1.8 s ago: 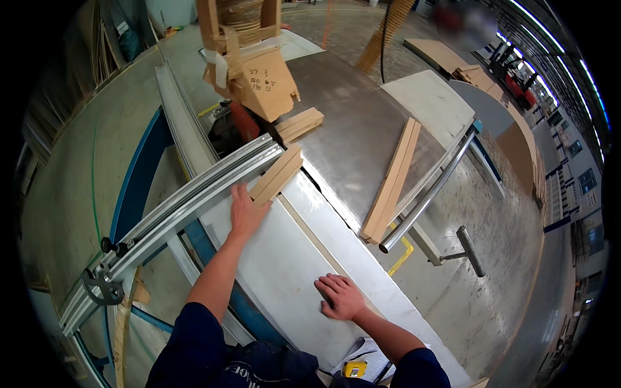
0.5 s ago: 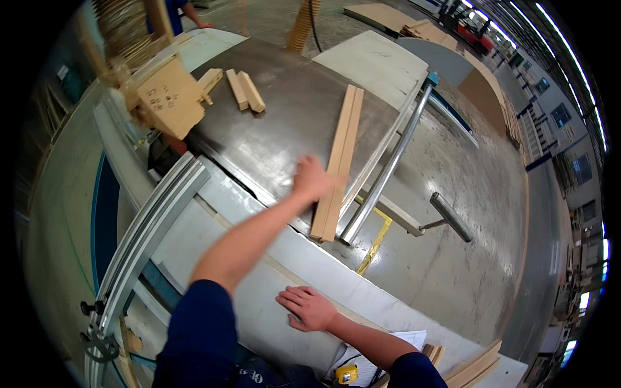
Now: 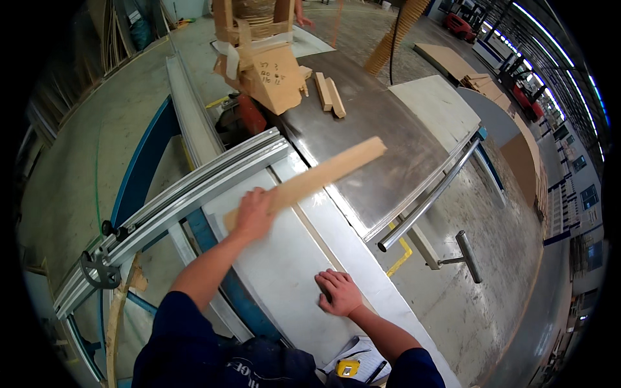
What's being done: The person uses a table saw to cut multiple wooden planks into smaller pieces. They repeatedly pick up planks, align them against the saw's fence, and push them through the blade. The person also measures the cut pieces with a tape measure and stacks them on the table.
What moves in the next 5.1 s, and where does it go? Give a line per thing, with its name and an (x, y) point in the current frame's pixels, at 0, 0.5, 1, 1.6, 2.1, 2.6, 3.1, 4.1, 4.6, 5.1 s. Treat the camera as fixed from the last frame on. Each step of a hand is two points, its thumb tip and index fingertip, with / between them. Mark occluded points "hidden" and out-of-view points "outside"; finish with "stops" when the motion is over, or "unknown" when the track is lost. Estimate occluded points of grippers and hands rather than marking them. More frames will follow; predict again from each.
wooden plank bundle: (306, 182) (260, 181) (259, 178) (262, 176) (261, 173) (260, 171) (243, 182) (257, 178) (300, 159) (296, 158)
sliding saw table with aluminium fence: (291, 252) (290, 250) (289, 248) (286, 248) (284, 243) (282, 241) (282, 240) (283, 247) (288, 244) hidden
left hand: (273, 213)/(277, 189) (232, 213)/(229, 193) (254, 193)/(250, 172) (257, 192)/(255, 172) (255, 190)/(255, 172) (254, 188)/(253, 171) (253, 187)/(252, 169) (220, 215)/(213, 201) (257, 192)/(246, 180) (255, 191)/(242, 188)

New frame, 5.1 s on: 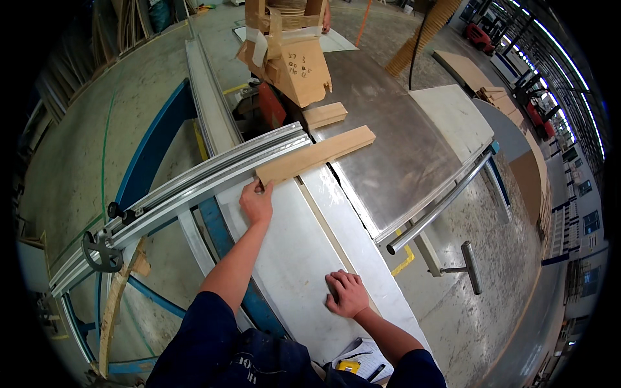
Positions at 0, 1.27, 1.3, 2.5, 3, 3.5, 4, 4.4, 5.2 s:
wooden plank bundle: (316, 154) (319, 148) (319, 148) (323, 146) (323, 146) (301, 153) (298, 156) (296, 164) (349, 136)
left hand: (271, 184)/(258, 180) (288, 174)/(288, 156) (288, 174)/(288, 156) (292, 170)/(286, 156) (290, 169)/(284, 155) (289, 167)/(283, 152) (284, 175)/(281, 154) (274, 186)/(264, 168) (348, 141)/(343, 147)

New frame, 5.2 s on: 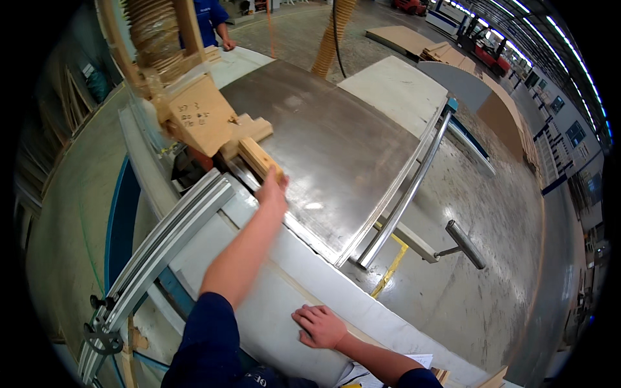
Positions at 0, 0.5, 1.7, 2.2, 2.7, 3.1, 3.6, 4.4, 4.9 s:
wooden plank bundle: (260, 161) (290, 152) outside outside hidden hidden hidden hidden hidden
sliding saw table with aluminium fence: (254, 286) (257, 283) (302, 347) (302, 347) (302, 347) (302, 347) hidden hidden hidden
left hand: (269, 164)/(269, 170) (296, 158)/(292, 168) (258, 344)/(259, 333) outside outside outside unknown
right hand: (301, 331)/(294, 315) (299, 333)/(292, 316) outside outside outside outside outside unknown

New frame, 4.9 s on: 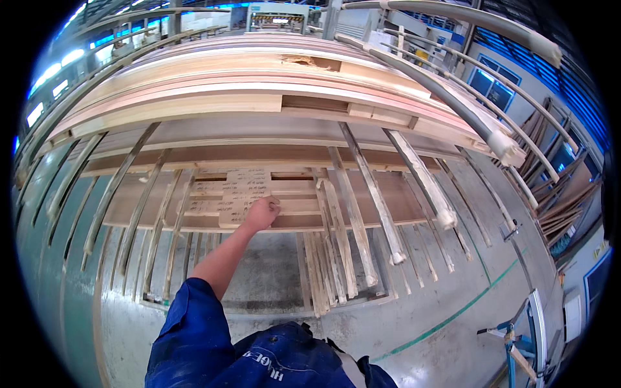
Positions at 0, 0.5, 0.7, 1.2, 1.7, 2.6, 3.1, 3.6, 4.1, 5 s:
long narrow wooden strip: hidden hidden hidden hidden hidden (299, 210) (301, 217) (268, 241) (263, 239) (263, 239)
wide stack of long brown boards: (257, 156) (296, 161) (289, 161) (284, 161) (286, 185) (285, 180) (271, 177) (271, 177) (256, 177) (260, 180)
left hand: (276, 208)/(275, 206) (261, 145)/(260, 138) (255, 136)/(253, 129) (257, 134)/(253, 126) (259, 162)/(246, 156) (246, 208)/(260, 193) (247, 213)/(258, 203) (263, 240)/(263, 222) (266, 203)/(274, 189) (280, 212)/(281, 181)
right hand: (376, 352)/(374, 352) outside unknown

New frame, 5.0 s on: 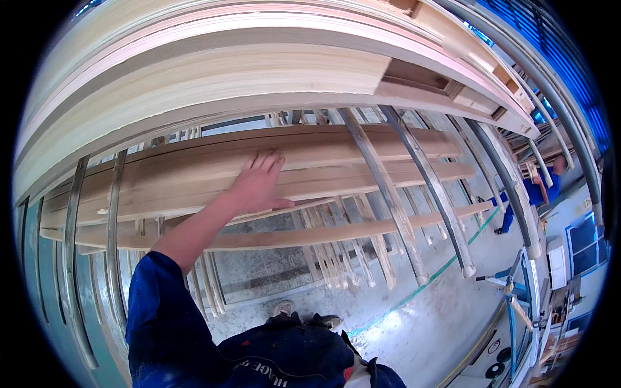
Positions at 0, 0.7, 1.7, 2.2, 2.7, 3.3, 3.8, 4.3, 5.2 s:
long narrow wooden strip: (277, 239) (327, 227) (490, 337) (510, 355) (509, 368) (517, 368) (519, 363) (516, 365) (519, 348)
wide stack of long brown boards: (257, 165) (287, 163) (287, 163) hidden hidden hidden hidden hidden hidden
left hand: (290, 201)/(282, 159) (261, 250)/(250, 238) (466, 348)/(450, 364) (507, 360)/(502, 359) (507, 365)/(505, 359) (516, 361)/(516, 357) (523, 338)/(523, 333) (522, 347)/(522, 343) (520, 330)/(522, 326)

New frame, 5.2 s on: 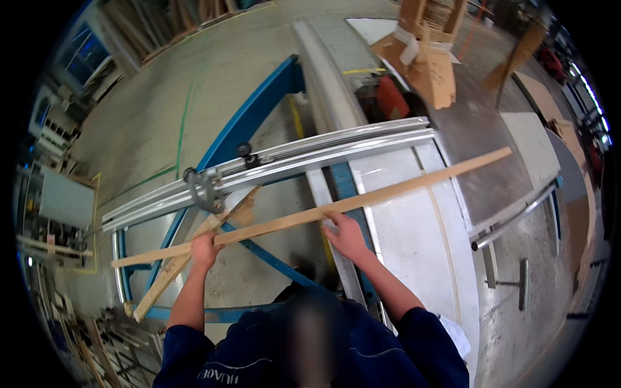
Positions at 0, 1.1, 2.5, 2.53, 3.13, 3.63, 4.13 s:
long narrow wooden strip: (309, 215) (322, 190) (310, 176) (310, 176) (316, 172) (320, 170) (322, 170)
sliding saw table with aluminium fence: (408, 218) (408, 218) (408, 218) (408, 218) (408, 218) (418, 208) (418, 205)
dark metal fence flip stop: (203, 191) (202, 150) stops
left hand: (223, 247)/(218, 237) (199, 140)/(194, 143) (210, 213)/(209, 201) (209, 214)/(207, 201) (228, 210)/(227, 196) (252, 192)/(253, 190) (259, 198)/(259, 189)
right hand: (323, 230)/(325, 214) (271, 211)/(266, 204) (341, 173)/(343, 146) (340, 173)/(342, 145) (351, 169)/(348, 146) stops

